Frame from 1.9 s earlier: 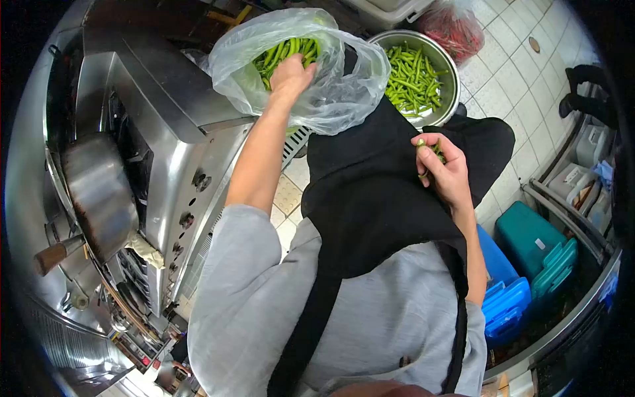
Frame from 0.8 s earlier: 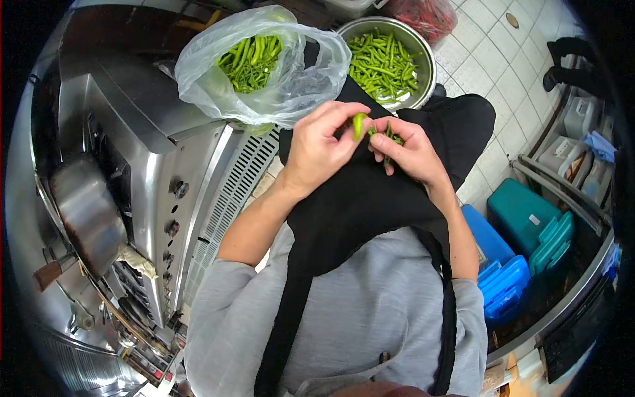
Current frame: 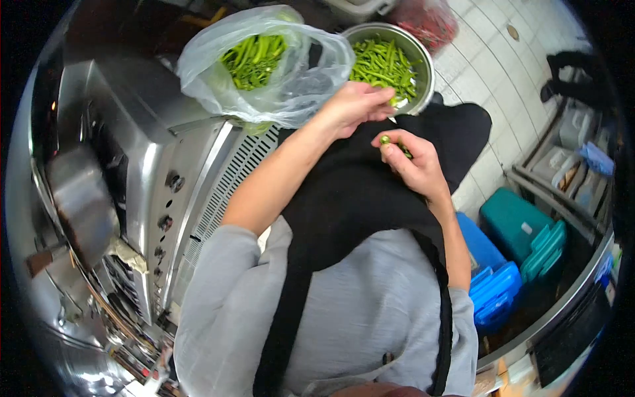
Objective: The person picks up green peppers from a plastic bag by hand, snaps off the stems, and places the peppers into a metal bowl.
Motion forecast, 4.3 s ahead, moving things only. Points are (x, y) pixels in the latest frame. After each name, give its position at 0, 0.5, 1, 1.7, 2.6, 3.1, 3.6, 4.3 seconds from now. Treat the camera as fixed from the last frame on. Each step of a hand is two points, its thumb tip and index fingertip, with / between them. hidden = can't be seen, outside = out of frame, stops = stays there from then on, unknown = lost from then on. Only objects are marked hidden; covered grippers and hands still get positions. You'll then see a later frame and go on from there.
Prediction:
clear plastic bag of green peppers: (264, 66) (258, 67) (232, 69) (252, 62) (197, 64) (235, 44) (250, 62) (244, 58)
bunch of pepper stems: (399, 148) (310, 104) hidden hidden hidden hidden hidden hidden
left hand: (390, 91)/(393, 98) (279, 120)/(272, 95) (250, 139)/(251, 122) (251, 62)/(214, 53) (117, 84)/(114, 76) (241, 31)/(242, 19) (252, 89)/(256, 87) (237, 62)/(215, 66)
right hand: (384, 149)/(376, 145) (297, 114)/(293, 105) (227, 88)/(214, 59) (270, 55)/(277, 37) (265, 14)/(255, 11) (257, 20)/(258, 22) (277, 22)/(276, 25) (337, 48)/(338, 33)

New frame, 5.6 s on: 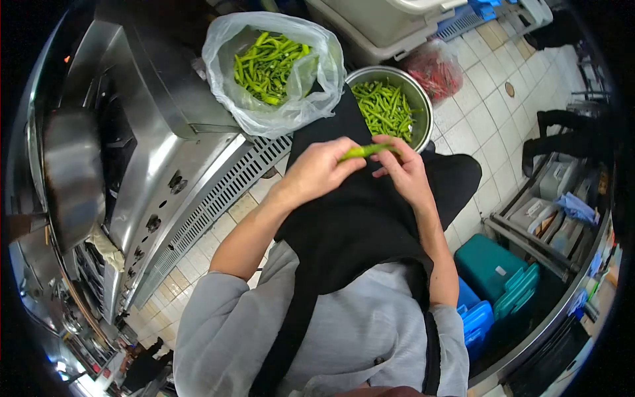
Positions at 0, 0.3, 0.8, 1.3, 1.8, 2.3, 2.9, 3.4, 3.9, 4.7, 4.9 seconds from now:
pair of green peppers: (355, 152) (353, 172) (362, 176) (362, 181) (358, 181) (361, 183) (365, 191) hidden hidden hidden hidden
bunch of pepper stems: hidden hidden hidden hidden hidden hidden (413, 191) (409, 183) (413, 182) (406, 184) (396, 177)
left hand: (360, 164)/(357, 154) (357, 179)/(368, 163) (374, 190)/(376, 178) (379, 173)/(379, 182) (374, 182)/(359, 182) (377, 188)/(367, 188) (392, 180)/(386, 196) (276, 70)/(275, 56) (256, 93)/(252, 79) (343, 160)/(340, 146) (354, 138)/(358, 130)
right hand: (383, 151)/(377, 140) (382, 173)/(377, 167) (394, 172)/(385, 174) (399, 179)/(388, 177) (396, 181)/(386, 172) (381, 183)/(375, 176) (410, 185)/(397, 188) (417, 179)/(407, 177) (417, 174)/(412, 173) (405, 174)/(396, 178) (386, 174)/(375, 171)

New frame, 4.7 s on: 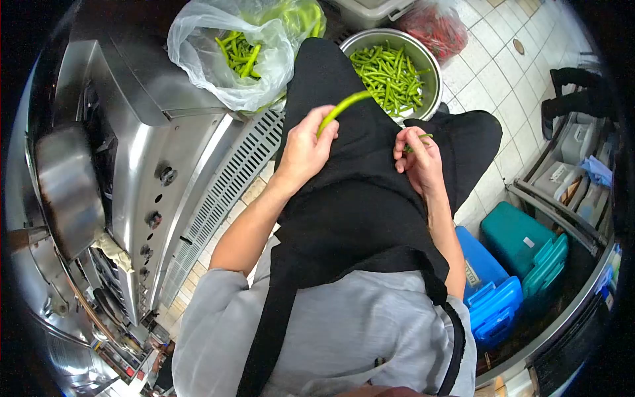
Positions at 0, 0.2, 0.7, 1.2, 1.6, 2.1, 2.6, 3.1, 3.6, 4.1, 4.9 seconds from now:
clear plastic bag of green peppers: (241, 50) (241, 50) (241, 50) (241, 50) (234, 51) (252, 38) (253, 50) stops
green pepper: (339, 107) (334, 91) (366, 98) (372, 106) hidden hidden hidden hidden hidden hidden hidden
green pepper: hidden hidden hidden hidden hidden hidden hidden (316, 65) (375, 126) (386, 104) hidden
bunch of pepper stems: (415, 144) (402, 136) (398, 143) (396, 157) (399, 154) (396, 150) (396, 143) (406, 138) (410, 138) (405, 142) (405, 143)
left hand: (336, 123)/(331, 108) (341, 94)/(346, 85) (374, 110)/(374, 98) (375, 105)/(380, 104) (314, 15)/(300, 14) outside (258, 66)/(252, 64) (306, 76)/(310, 67) (369, 130)/(371, 129) (383, 96)/(385, 90) (248, 21)/(246, 10)
right hand: (411, 131)/(402, 137) (388, 133)/(377, 132) (381, 139)/(375, 138) (379, 153)/(374, 154) (379, 153)/(376, 153) (377, 146)/(373, 150) (378, 138)/(371, 140) (394, 131)/(384, 126) (388, 137)/(387, 122) (386, 137)/(377, 135) (388, 139)/(380, 143)

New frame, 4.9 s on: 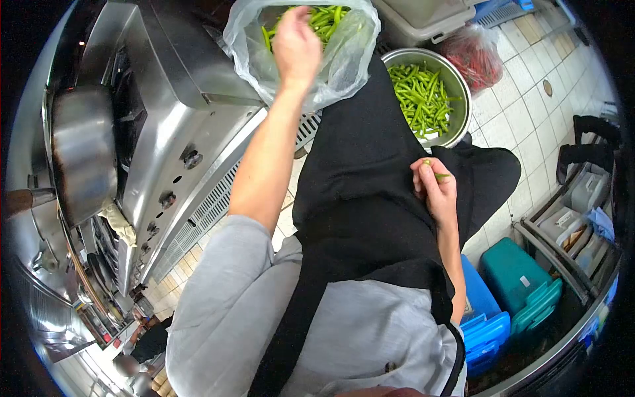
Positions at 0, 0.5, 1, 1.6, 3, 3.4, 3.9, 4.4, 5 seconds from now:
green pepper: hidden (268, 35) (391, 158) (390, 157) hidden hidden hidden hidden hidden
green pepper: hidden hidden hidden hidden (280, 45) (393, 131) (408, 143) (408, 168) (414, 173)
bunch of pepper stems: (436, 173) (444, 171) (443, 172) (443, 179) (445, 184) (441, 175) (451, 175) (450, 177) (460, 184)
left hand: (306, 20)/(305, 8) (293, 33)/(282, 27) (412, 171)/(418, 159) (409, 174)/(420, 166) (277, 40)/(275, 38) (395, 133)/(399, 123) (419, 142)/(418, 129) (427, 171)/(427, 161) (437, 166)/(437, 173)
right hand: (422, 166)/(412, 168) (433, 163)/(423, 163) (427, 165)/(420, 163) (429, 165)/(419, 169) (450, 165)/(436, 170) (441, 163)/(427, 160) (440, 162)/(431, 159) (438, 164)/(431, 161) (451, 170)/(444, 173)

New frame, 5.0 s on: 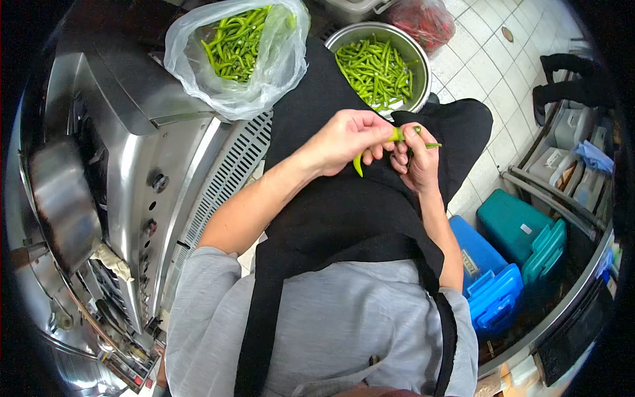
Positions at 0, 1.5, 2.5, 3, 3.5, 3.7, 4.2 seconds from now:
green pepper: hidden hidden (366, 128) (382, 130) (393, 59) hidden hidden
bunch of pepper stems: (422, 142) (415, 134) (409, 133) (417, 132) (413, 133) (412, 133) (408, 135)
left hand: (390, 129)/(393, 136) (237, 31)/(230, 32) (371, 137)/(373, 120) (388, 140)/(389, 124) (381, 59)/(366, 40) (240, 24)/(251, 18) (228, 55)/(220, 53)
right hand: (408, 129)/(402, 135) (422, 117)/(413, 124) (398, 123)/(389, 124) (409, 119)/(400, 123) (407, 123)/(401, 132) (411, 124)/(403, 127) (408, 123)/(398, 126)

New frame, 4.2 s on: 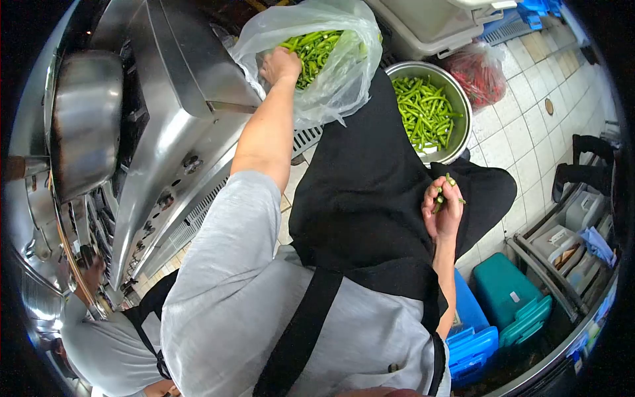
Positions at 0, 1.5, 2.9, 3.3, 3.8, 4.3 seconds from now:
green pepper: hidden hidden hidden (359, 125) (424, 170) (414, 163)
left hand: (293, 56)/(284, 51) (433, 117)/(435, 117) (299, 47)/(292, 44) (358, 125)/(349, 112) (423, 175)/(425, 166) (420, 168)/(422, 160)
right hand: (448, 183)/(438, 183) (439, 198)/(428, 197) (445, 186)/(440, 183) (435, 182)/(424, 176) (428, 190)/(418, 180) (420, 191)/(413, 191)

